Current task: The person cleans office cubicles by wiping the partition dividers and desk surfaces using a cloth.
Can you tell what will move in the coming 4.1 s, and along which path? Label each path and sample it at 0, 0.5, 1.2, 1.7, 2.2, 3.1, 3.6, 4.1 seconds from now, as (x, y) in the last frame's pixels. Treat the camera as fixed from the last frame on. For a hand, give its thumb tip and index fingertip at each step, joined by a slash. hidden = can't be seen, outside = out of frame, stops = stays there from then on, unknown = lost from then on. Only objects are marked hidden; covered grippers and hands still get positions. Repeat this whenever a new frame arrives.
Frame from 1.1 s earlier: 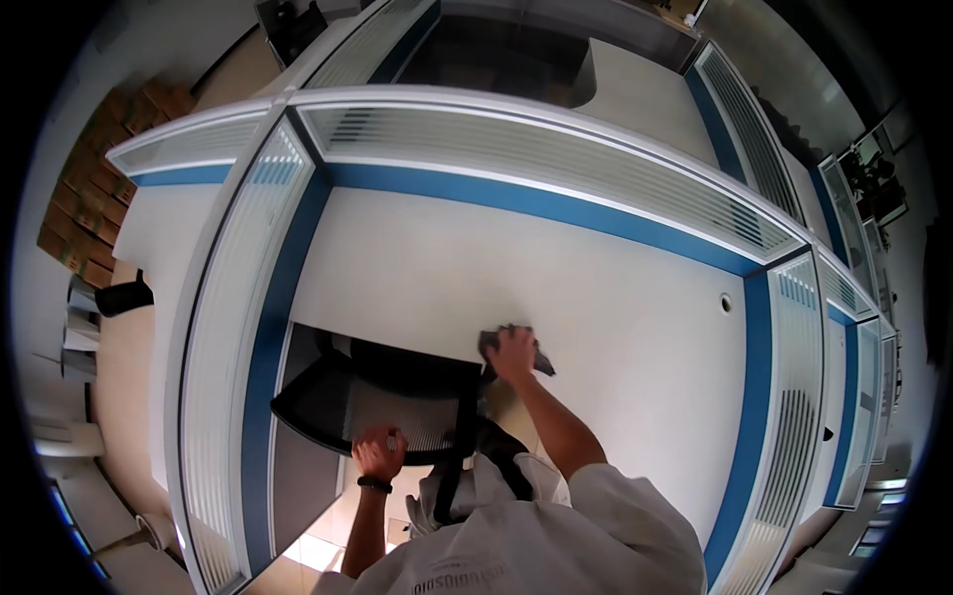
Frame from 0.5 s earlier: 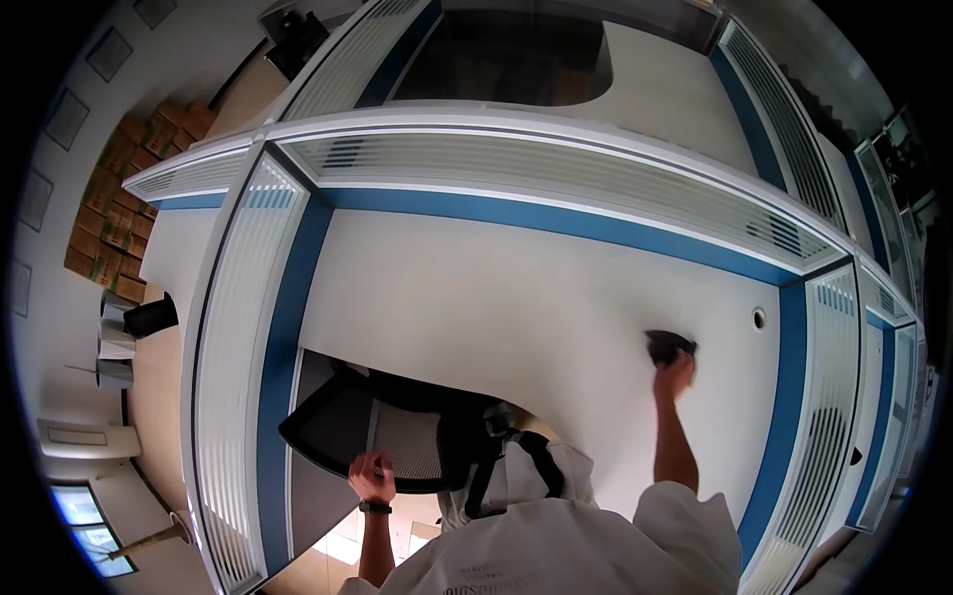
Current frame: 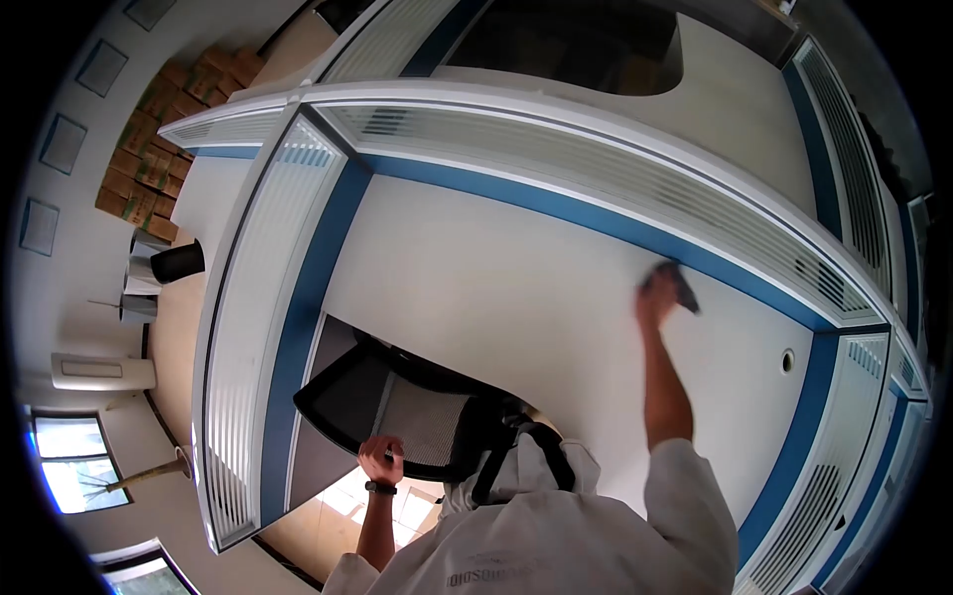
dark gray cleaning cloth: (672, 286) (486, 285) (616, 411) (482, 354) (355, 301) (486, 222) (667, 438) (649, 372)
black mesh office chair: (402, 415) (395, 412) (380, 419) (358, 417) (349, 404) (358, 405) (389, 418) (395, 422)
left hand: (394, 444)/(397, 448) (393, 444)/(396, 446) (394, 446)/(395, 449) (390, 449)/(391, 451) (389, 453)/(388, 457) (386, 453)/(384, 456) (402, 453)/(402, 459) (413, 456)/(411, 458)
right hand: (645, 285)/(657, 270) (479, 316)/(469, 295) (603, 420)/(615, 415) (472, 371)/(480, 366) (346, 315)/(351, 305) (488, 227)/(496, 219) (664, 440)/(672, 449) (644, 366)/(655, 371)

